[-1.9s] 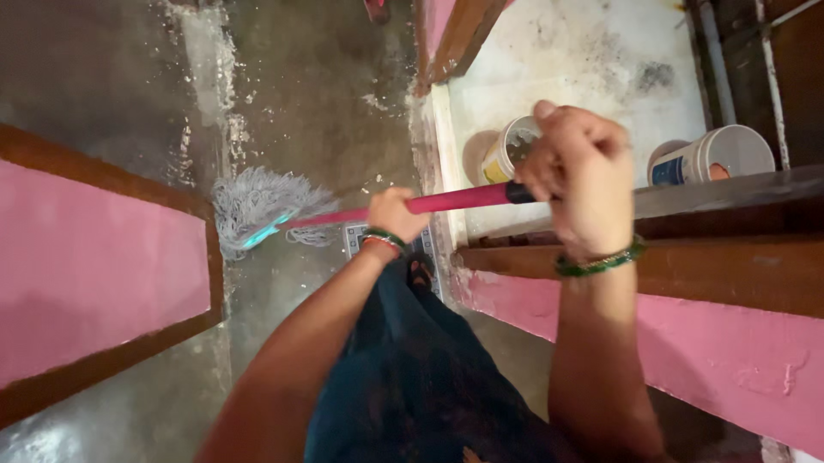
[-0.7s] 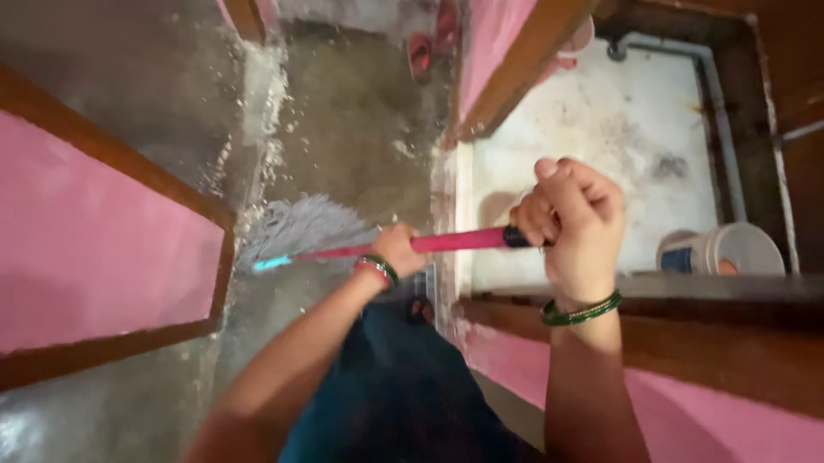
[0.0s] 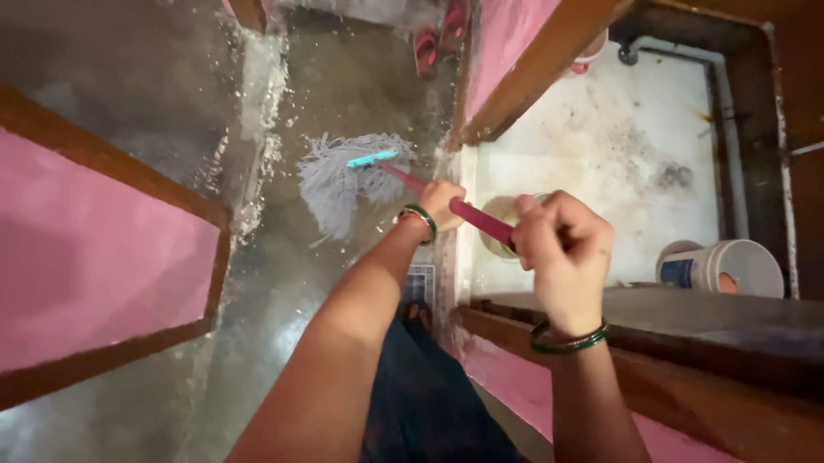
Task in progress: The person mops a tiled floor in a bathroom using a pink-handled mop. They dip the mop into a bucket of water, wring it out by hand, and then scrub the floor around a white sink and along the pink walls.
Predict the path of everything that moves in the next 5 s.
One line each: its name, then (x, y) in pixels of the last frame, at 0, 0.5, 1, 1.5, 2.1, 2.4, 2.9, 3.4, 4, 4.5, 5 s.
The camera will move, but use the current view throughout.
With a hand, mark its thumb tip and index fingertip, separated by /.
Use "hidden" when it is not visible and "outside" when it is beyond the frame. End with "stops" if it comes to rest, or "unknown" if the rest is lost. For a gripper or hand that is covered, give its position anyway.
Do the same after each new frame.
pink-handled string mop: (417, 185) (347, 227) (363, 175) (474, 108) (415, 121) (361, 126) (424, 104) (502, 93) (381, 82) outside outside
left hand: (471, 204)/(459, 208) (419, 234)/(414, 227) (418, 168)/(410, 183) (520, 151)/(499, 160) (471, 166)/(468, 172) (420, 162)/(415, 159) (473, 150)/(461, 149) (533, 150)/(535, 150) (432, 130)/(424, 136) (409, 48)/(400, 61) (386, 10)/(375, 14)
right hand: (529, 200)/(535, 242) (555, 167)/(559, 202) (562, 68)/(551, 115) (654, 74)/(655, 116) (655, 51)/(641, 96) (565, 54)/(558, 85) (637, 36)/(626, 76) (722, 54)/(711, 87) (578, 23)/(570, 53) outside outside

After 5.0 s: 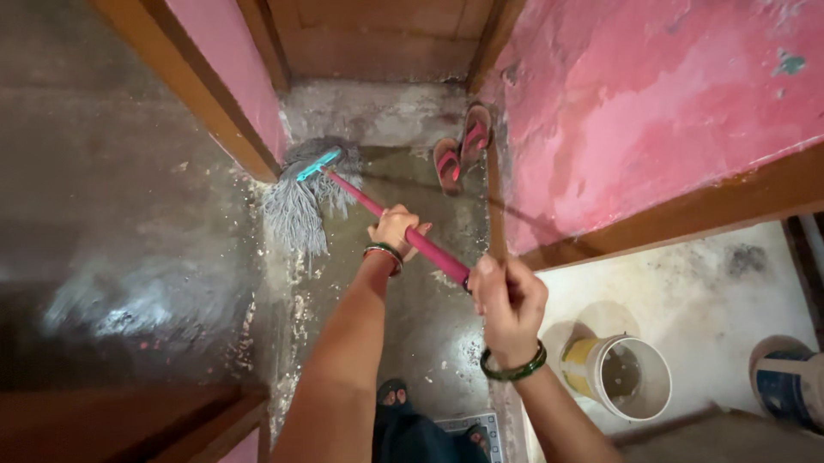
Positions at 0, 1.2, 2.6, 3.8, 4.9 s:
pink-handled string mop: (375, 210) (543, 298) (704, 373) (532, 299) (407, 164)
left hand: (430, 228)/(417, 231) (560, 306)/(532, 310) (667, 372)/(656, 377) (530, 317)/(511, 321) (465, 198)/(439, 209)
right hand: (489, 262)/(485, 289) (714, 393)/(707, 433) outside (719, 412)/(715, 452) (588, 159)/(586, 194)

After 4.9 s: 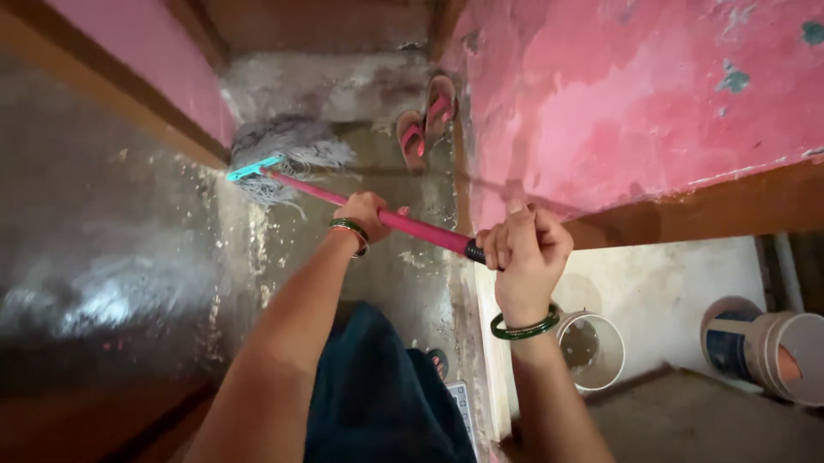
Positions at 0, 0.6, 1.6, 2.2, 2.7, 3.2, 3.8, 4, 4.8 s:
pink-handled string mop: (335, 199) (351, 348) (357, 105) outside (398, 51) (377, 56) (333, 88) stops
pink-strapped flip-flop: (412, 140) (412, 140) (412, 140) (412, 140) (412, 140) (412, 140) (411, 138) (420, 120) (414, 109)
left hand: (413, 213)/(388, 222) (413, 278)/(399, 301) (432, 106)/(418, 123) (407, 14)/(389, 31) (400, 64)/(396, 49) (396, 71)/(380, 47) (389, 140)/(384, 126) (389, 144)/(384, 130) (395, 50)/(373, 33)
right hand: (520, 206)/(517, 245) (577, 240)/(588, 290) outside/(557, 38) outside (403, 25)/(412, 19) (428, 100)/(428, 103) (418, 144)/(429, 148) (422, 130)/(435, 131) (440, 33)/(450, 11)

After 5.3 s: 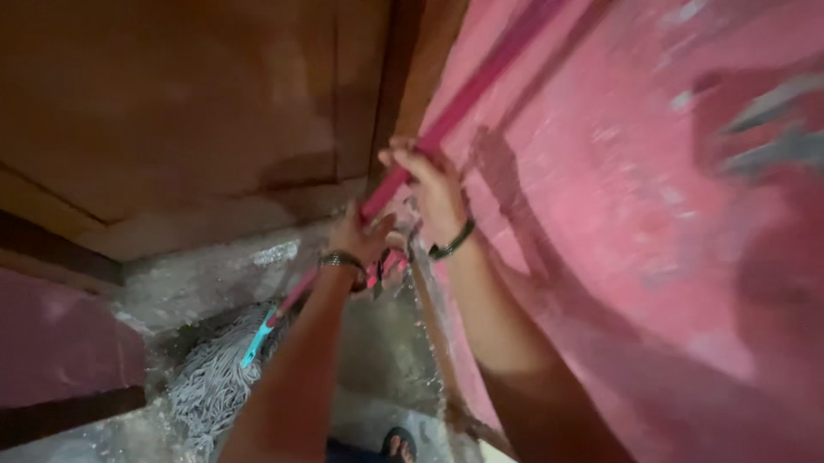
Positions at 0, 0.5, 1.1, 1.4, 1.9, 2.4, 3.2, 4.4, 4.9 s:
pink-handled string mop: (369, 208) (372, 344) outside outside outside outside outside outside (344, 263)
left hand: (397, 220)/(362, 205) (398, 365)/(383, 340) outside outside outside outside outside outside (355, 276)/(337, 262)
right hand: (406, 155)/(400, 136) outside unknown

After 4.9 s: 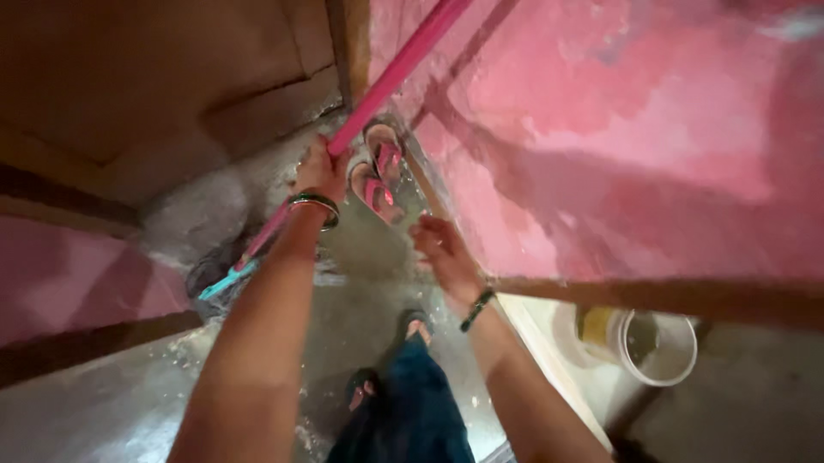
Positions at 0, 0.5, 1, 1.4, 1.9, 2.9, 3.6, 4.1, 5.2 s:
pink-handled string mop: (335, 148) (273, 139) (299, 173) (299, 173) (299, 173) (340, 208) (324, 430) (483, 462) outside
pink-strapped flip-flop: (376, 193) (376, 193) (372, 189) (366, 177) (364, 160) stops
left hand: (347, 154)/(327, 146) (316, 61)/(270, 42) (346, 199)/(335, 184) (344, 206)/(332, 196) (340, 199)/(327, 186) (357, 204)/(351, 213) (420, 371)/(389, 376) (521, 374)/(496, 378) outside
right hand: (420, 232)/(420, 220) (372, 184)/(376, 183) (378, 191)/(377, 191) (374, 188)/(374, 186) (366, 175)/(367, 172) (591, 23)/(535, 46) outside outside outside

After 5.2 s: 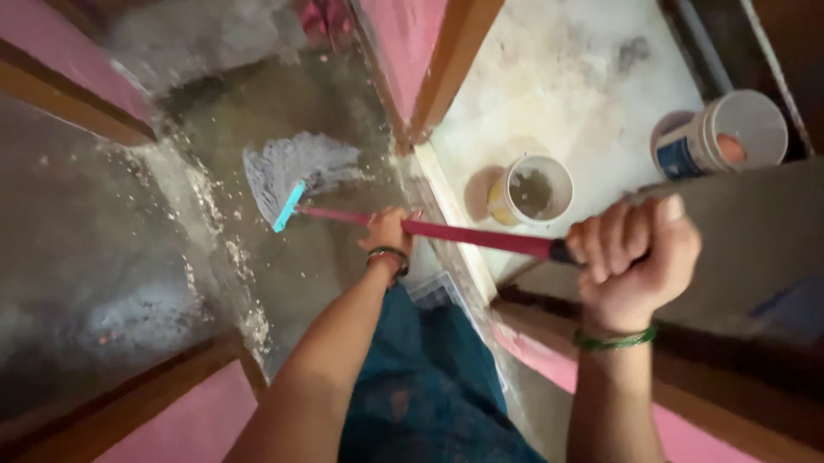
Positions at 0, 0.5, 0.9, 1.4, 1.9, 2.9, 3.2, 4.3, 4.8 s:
pink-handled string mop: (362, 219) (377, 144) (368, 195) (378, 261) (453, 226) (473, 342) (434, 357) (498, 361) (432, 384)
left hand: (420, 216)/(408, 226) (441, 158)/(427, 170) (448, 201)/(434, 212) (426, 241)/(417, 250) (485, 210)/(473, 217) (539, 326)/(518, 331) (479, 344)/(476, 341) (542, 326)/(524, 337) (488, 339)/(478, 346)
right hand: (686, 200)/(641, 257) (554, 168)/(538, 242) (725, 131)/(666, 209) (702, 236)/(668, 294) (731, 345)/(686, 383) outside outside outside outside

